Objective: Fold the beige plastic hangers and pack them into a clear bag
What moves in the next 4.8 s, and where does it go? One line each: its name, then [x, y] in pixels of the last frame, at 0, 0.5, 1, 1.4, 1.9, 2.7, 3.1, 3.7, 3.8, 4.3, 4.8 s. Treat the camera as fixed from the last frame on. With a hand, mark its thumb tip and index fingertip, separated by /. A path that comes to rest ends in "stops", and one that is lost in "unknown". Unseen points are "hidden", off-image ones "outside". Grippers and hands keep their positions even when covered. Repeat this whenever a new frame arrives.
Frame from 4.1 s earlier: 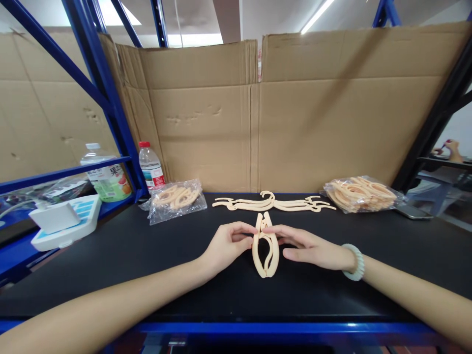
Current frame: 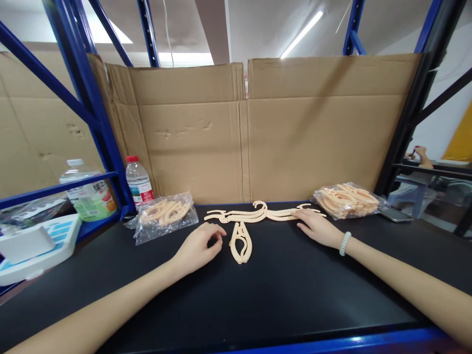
beige folding plastic hanger: [264, 215] [266, 217] [266, 214] [269, 208] [266, 207] [254, 218] [254, 216] [250, 215] [248, 211] [250, 210] [257, 215]
left hand: [218, 242]/[226, 237] [224, 245]/[232, 241] [223, 244]/[231, 238] [223, 242]/[228, 232] [226, 238]/[219, 215] [233, 243]/[237, 237] [232, 241]/[237, 236] [230, 238]/[231, 235] [228, 236]/[229, 232] [230, 236]/[231, 232] [234, 237]/[234, 231]
right hand: [299, 223]/[290, 217] [298, 223]/[290, 222] [296, 221]/[293, 222] [300, 216]/[296, 214] [301, 218]/[293, 218] [296, 226]/[295, 224] [299, 224]/[296, 222] [294, 224]/[294, 221] [297, 222]/[296, 219] [292, 230]/[288, 216] [293, 226]/[284, 219]

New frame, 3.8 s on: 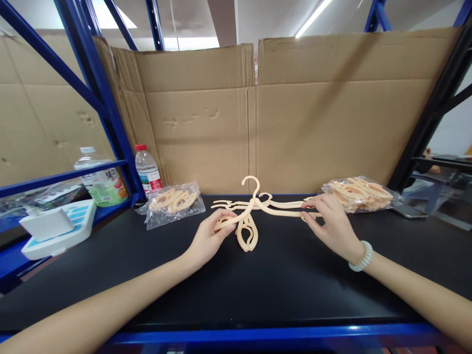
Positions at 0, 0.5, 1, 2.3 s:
beige folding plastic hanger: [254, 201] [256, 199] [264, 204] [264, 249]
left hand: [234, 224]/[235, 220] [237, 224]/[238, 220] [240, 224]/[241, 219] [253, 237]/[244, 228]
right hand: [304, 213]/[303, 210] [298, 221]/[295, 207] [300, 216]/[291, 209] [280, 258]/[263, 246]

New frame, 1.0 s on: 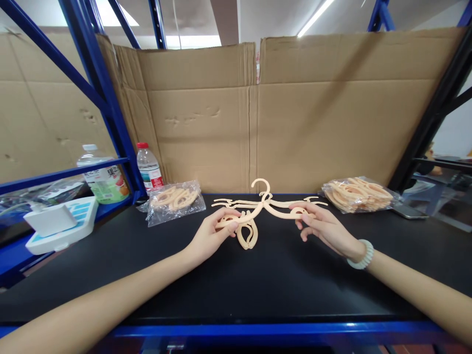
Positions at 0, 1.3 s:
beige folding plastic hanger: [264, 203] [264, 246]
left hand: [240, 222]/[241, 217] [253, 234]/[244, 225]
right hand: [300, 215]/[291, 208] [280, 255]/[263, 244]

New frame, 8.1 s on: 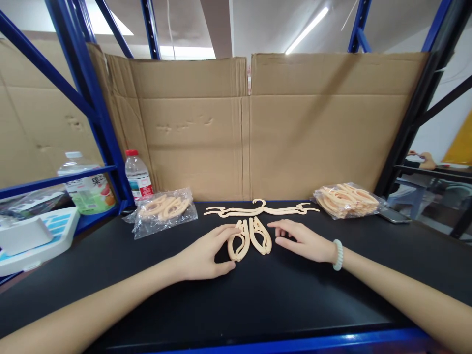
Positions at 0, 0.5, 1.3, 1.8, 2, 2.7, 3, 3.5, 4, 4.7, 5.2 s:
beige folding plastic hanger: [263, 209] [263, 209] [269, 196] [258, 205] [258, 207] [257, 219] [256, 220] [253, 217] [258, 222] [254, 215] [255, 215]
left hand: [231, 265]/[243, 231] [221, 233]/[225, 227] [224, 228]/[224, 223] [226, 224]/[223, 219] [223, 224]/[216, 217] [231, 233]/[233, 228] [232, 233]/[232, 228] [230, 231]/[231, 227] [231, 232]/[232, 227] [231, 229]/[229, 226] [225, 222]/[219, 212]
right hand: [277, 239]/[267, 228] [299, 218]/[291, 211] [296, 210]/[297, 212] [290, 224]/[279, 221] [292, 225]/[282, 221] [294, 223]/[294, 225] [295, 221]/[296, 225] [289, 230]/[286, 229] [292, 225]/[286, 222] [291, 226]/[278, 209] [292, 224]/[285, 203]

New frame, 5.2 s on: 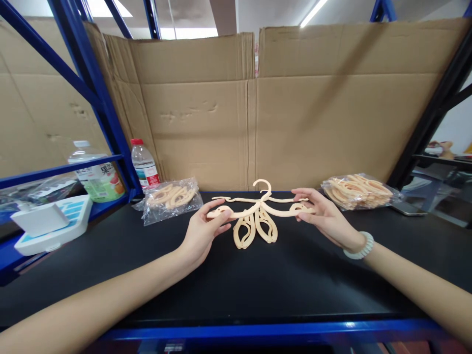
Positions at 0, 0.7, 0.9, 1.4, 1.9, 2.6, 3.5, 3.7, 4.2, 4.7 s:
beige folding plastic hanger: [244, 231] [244, 231] [244, 231] [244, 231] [244, 231] [244, 231] [237, 223] stops
beige folding plastic hanger: [266, 226] [266, 226] [266, 226] [266, 226] [266, 226] [266, 226] [257, 221] stops
beige folding plastic hanger: [261, 204] [261, 241] [261, 239] [263, 233] [261, 225] [289, 213] [278, 224] stops
left hand: [231, 210]/[224, 200] [249, 227]/[247, 222] [248, 227]/[247, 220] [252, 236]/[250, 228] [249, 231]/[249, 217] [251, 259]/[264, 239] [257, 274]/[263, 238] unknown
right hand: [299, 213]/[292, 192] [281, 235]/[276, 235] [278, 252]/[261, 239] [278, 257]/[258, 229] [284, 270]/[266, 219] [291, 214]/[290, 220] [282, 241]/[274, 224] [281, 241]/[274, 226] [285, 236]/[279, 230] [286, 236]/[278, 231]

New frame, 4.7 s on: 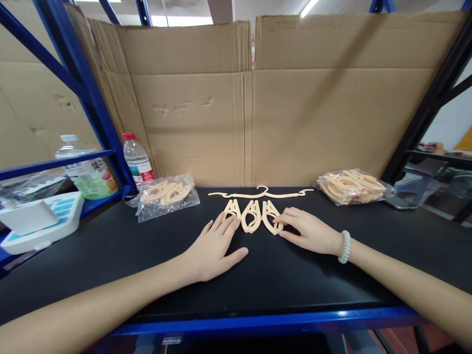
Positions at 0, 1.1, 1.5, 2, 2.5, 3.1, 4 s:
left hand: [247, 250]/[242, 222] [240, 231]/[239, 209] [230, 217]/[232, 206] [231, 217]/[231, 205] [230, 218]/[232, 206] [229, 216]/[229, 204] [234, 220]/[232, 204]
right hand: [281, 231]/[274, 226] [290, 212]/[281, 201] [299, 199]/[293, 193] [294, 200]/[288, 194] [290, 197]/[285, 196] [289, 196]/[290, 199] [292, 206]/[283, 202]

